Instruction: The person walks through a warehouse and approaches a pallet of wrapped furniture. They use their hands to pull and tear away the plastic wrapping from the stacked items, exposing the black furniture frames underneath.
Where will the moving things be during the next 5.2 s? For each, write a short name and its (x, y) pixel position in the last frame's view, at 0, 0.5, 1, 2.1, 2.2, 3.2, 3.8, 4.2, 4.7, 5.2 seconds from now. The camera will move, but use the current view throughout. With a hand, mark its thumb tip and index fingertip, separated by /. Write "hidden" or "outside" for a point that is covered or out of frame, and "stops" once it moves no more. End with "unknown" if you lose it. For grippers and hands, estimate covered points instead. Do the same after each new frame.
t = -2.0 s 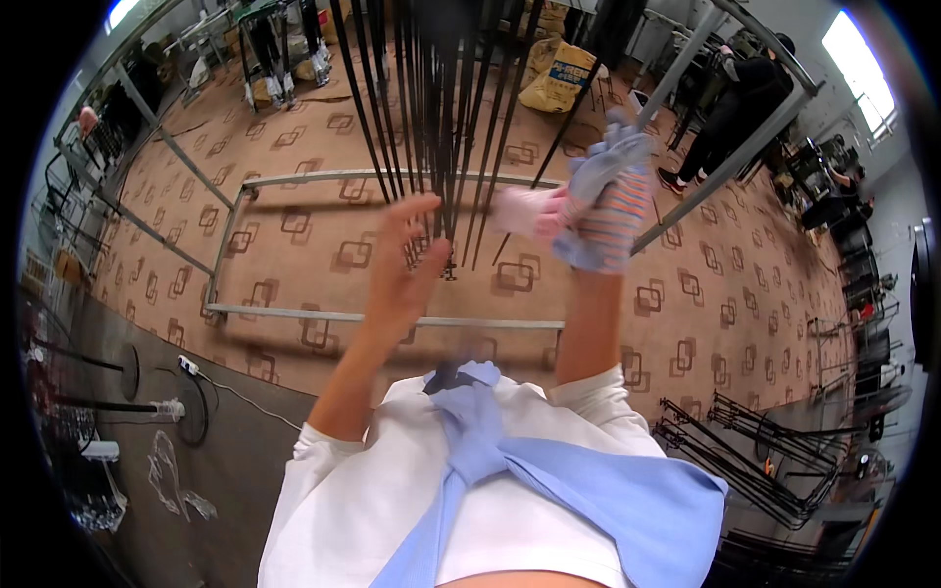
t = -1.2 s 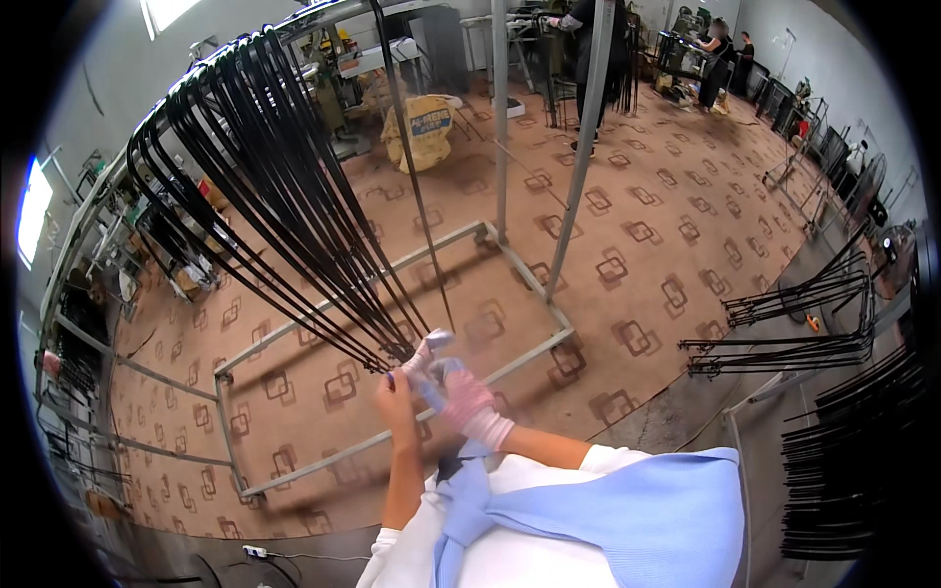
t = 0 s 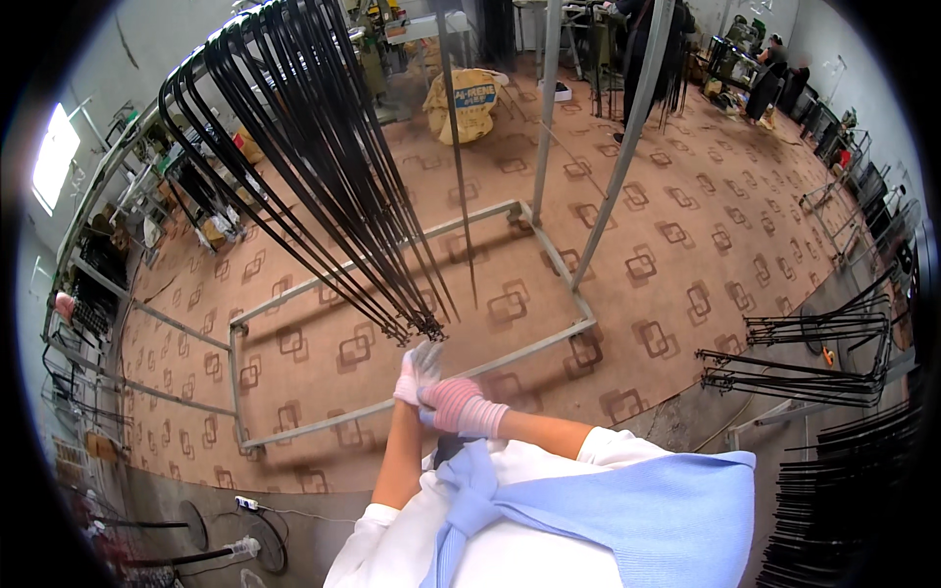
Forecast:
left hand: (411, 348)/(428, 341) (431, 282)/(448, 260) (358, 321)/(358, 274) (237, 424)/(206, 404) (238, 421)/(209, 400) (292, 545)/(287, 543) outside outside outside unknown
right hand: (427, 412)/(432, 402) (434, 434)/(432, 419) (342, 404)/(339, 405) (346, 535)/(349, 532) (354, 535)/(356, 532) (325, 559)/(317, 550) outside outside outside unknown

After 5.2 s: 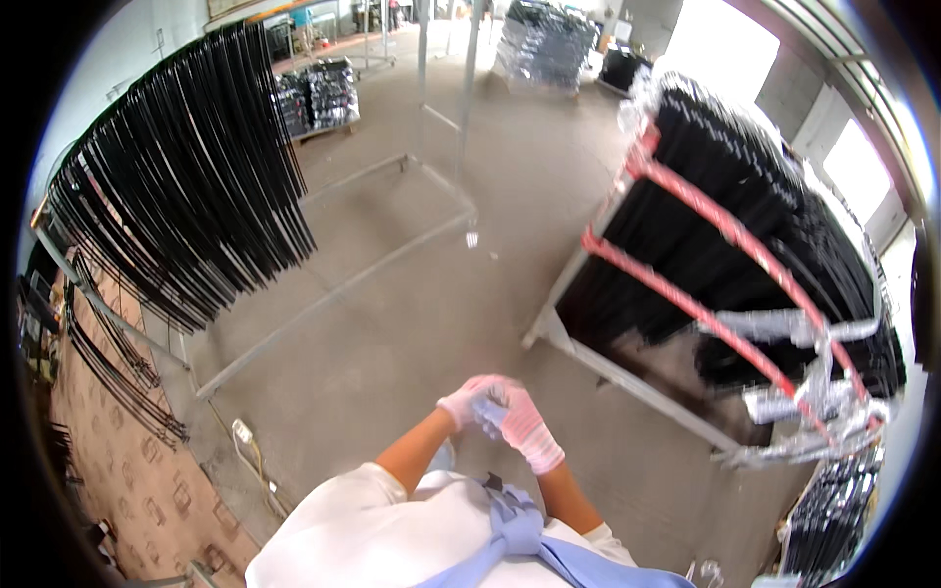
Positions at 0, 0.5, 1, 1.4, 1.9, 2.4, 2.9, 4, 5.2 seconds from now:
left hand: (499, 412)/(505, 402) (427, 261)/(419, 282) (474, 175)/(475, 180) (506, 135)/(505, 139) (604, 119)/(607, 122) (587, 93)/(588, 97) (617, 88)/(620, 91) (673, 80)/(680, 69) (673, 78)/(679, 79)
right hand: (481, 399)/(477, 399) (548, 259)/(541, 264) (532, 106)/(526, 103) (587, 101)/(582, 103) (625, 99)/(623, 96) (657, 74)/(668, 79) (666, 88)/(678, 92) (669, 99)/(671, 102) (660, 90)/(661, 92)

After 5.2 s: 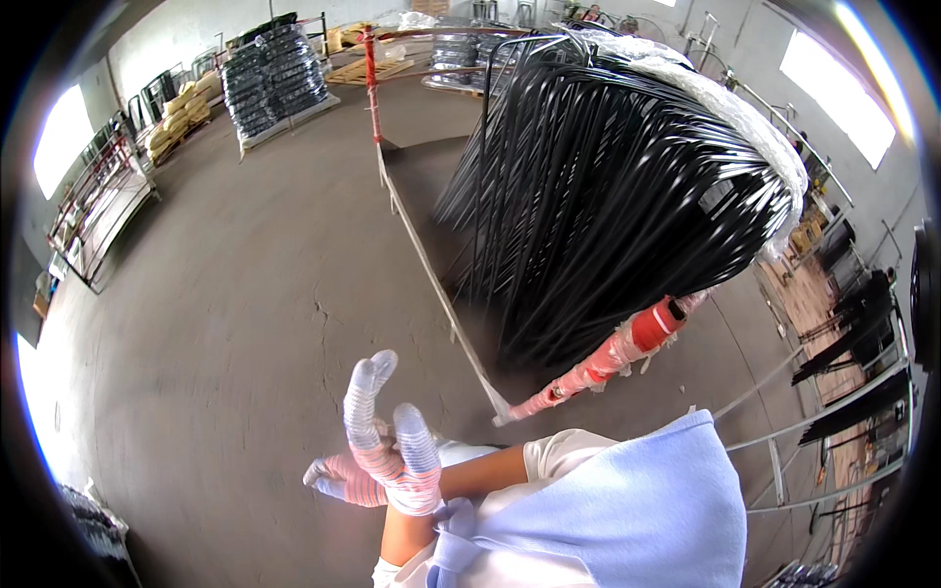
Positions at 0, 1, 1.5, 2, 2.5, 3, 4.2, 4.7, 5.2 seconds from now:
left hand: (407, 407)/(359, 366) (341, 182)/(345, 161) (324, 137)/(332, 125) (324, 100)/(329, 93) (274, 158)/(274, 162) (246, 124)/(241, 130) (172, 144)/(171, 146) (158, 142)/(160, 144) (118, 210)/(118, 214)
right hand: (335, 488)/(322, 482) (256, 227)/(252, 231) (283, 172)/(280, 175) (327, 134)/(325, 133) (301, 118)/(299, 121) (269, 106)/(267, 109) (167, 135)/(163, 140) (150, 133)/(149, 136) (113, 184)/(112, 189)

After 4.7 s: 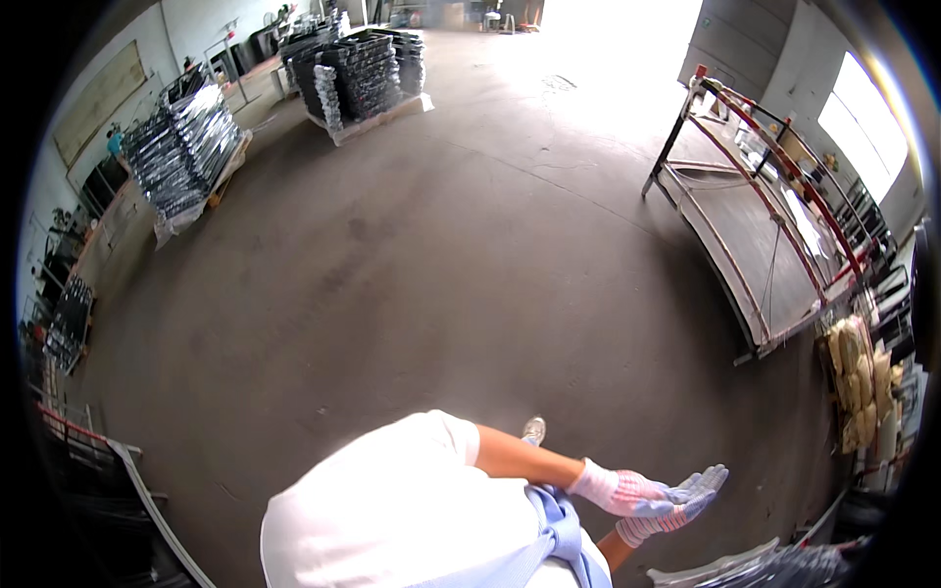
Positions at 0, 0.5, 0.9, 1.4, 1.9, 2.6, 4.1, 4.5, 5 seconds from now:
left hand: (654, 508)/(661, 503) (510, 271)/(518, 271) (473, 166)/(475, 169) (505, 137)/(510, 140) (471, 115)/(470, 117) (497, 54)/(498, 56) (461, 34)/(461, 38) (443, 32)/(441, 37) (426, 38)/(424, 37)
right hand: (701, 495)/(725, 466) (652, 244)/(641, 239) (573, 157)/(564, 160) (575, 133)/(569, 137) (530, 78)/(525, 81) (523, 60)/(518, 66) (480, 32)/(478, 36) (474, 27)/(472, 31) (455, 26)/(453, 29)

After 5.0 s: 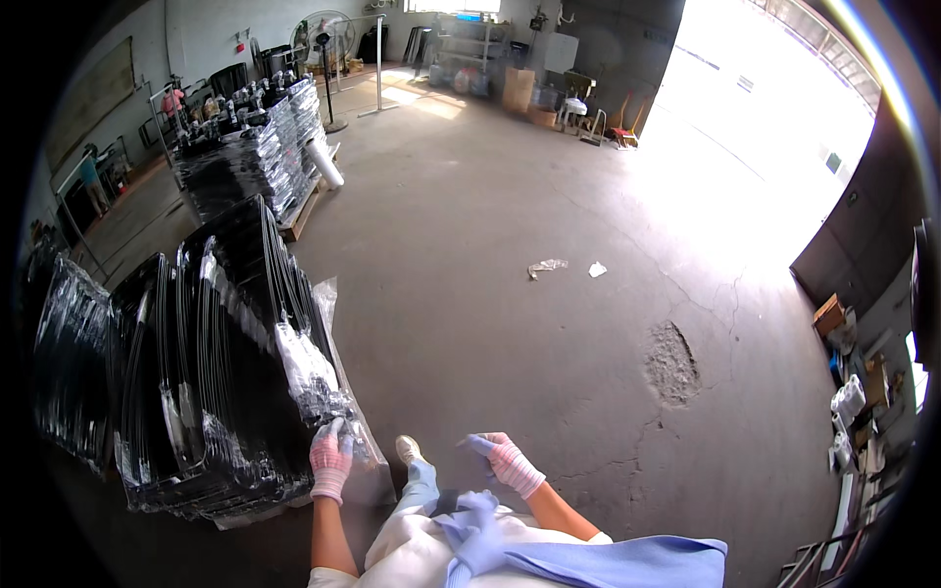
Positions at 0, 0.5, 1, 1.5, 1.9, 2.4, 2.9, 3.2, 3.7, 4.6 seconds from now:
left hand: (348, 438)/(341, 420) (325, 403)/(303, 400) (320, 397)/(305, 395) (323, 402)/(310, 400) (321, 400)/(309, 400) (323, 402)/(311, 403) stops
right hand: (469, 437)/(461, 445) (374, 357)/(374, 365) (301, 396)/(281, 379) (309, 414)/(285, 405) (313, 411)/(287, 402) stops

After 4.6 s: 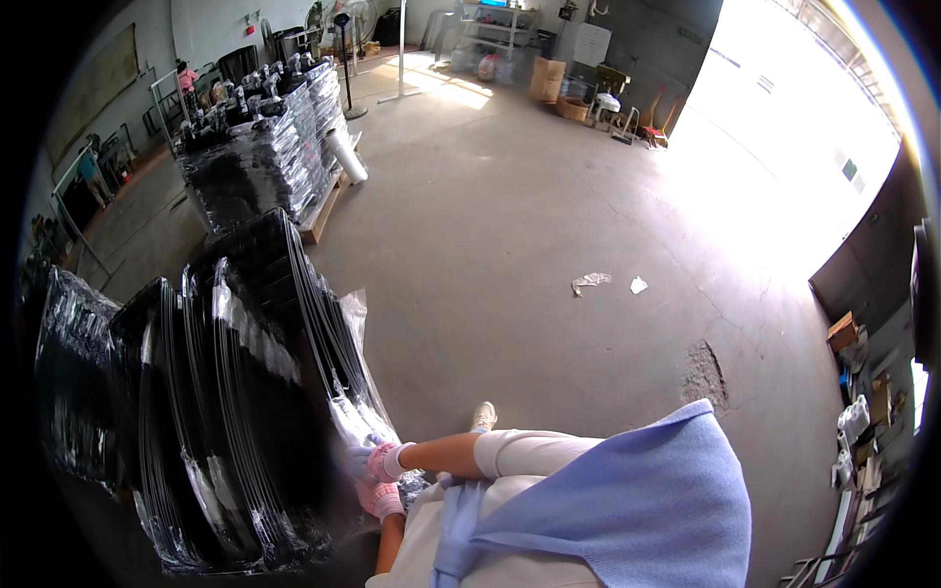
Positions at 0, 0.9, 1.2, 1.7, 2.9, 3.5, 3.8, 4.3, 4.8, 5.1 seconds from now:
clear plastic wrapping on black frames: (360, 426) (360, 424) (359, 423) (363, 424) (358, 425) (364, 434) (370, 426) (374, 408) hidden hidden
left hand: (383, 471)/(369, 472) (383, 466)/(367, 470) (382, 466)/(363, 468) (382, 465)/(362, 464) (390, 475)/(371, 477) (375, 474)/(356, 486) (353, 447)/(331, 457) (315, 353)/(293, 357) (300, 270)/(292, 282) (305, 270)/(294, 283)
right hand: (372, 487)/(351, 470) (380, 479)/(350, 467) (382, 478)/(351, 465) (382, 480)/(353, 468) (387, 475)/(358, 467) (465, 303)/(454, 306) (502, 300)/(495, 310) (464, 286)/(459, 296) (382, 240)/(379, 246) (320, 234)/(311, 231)

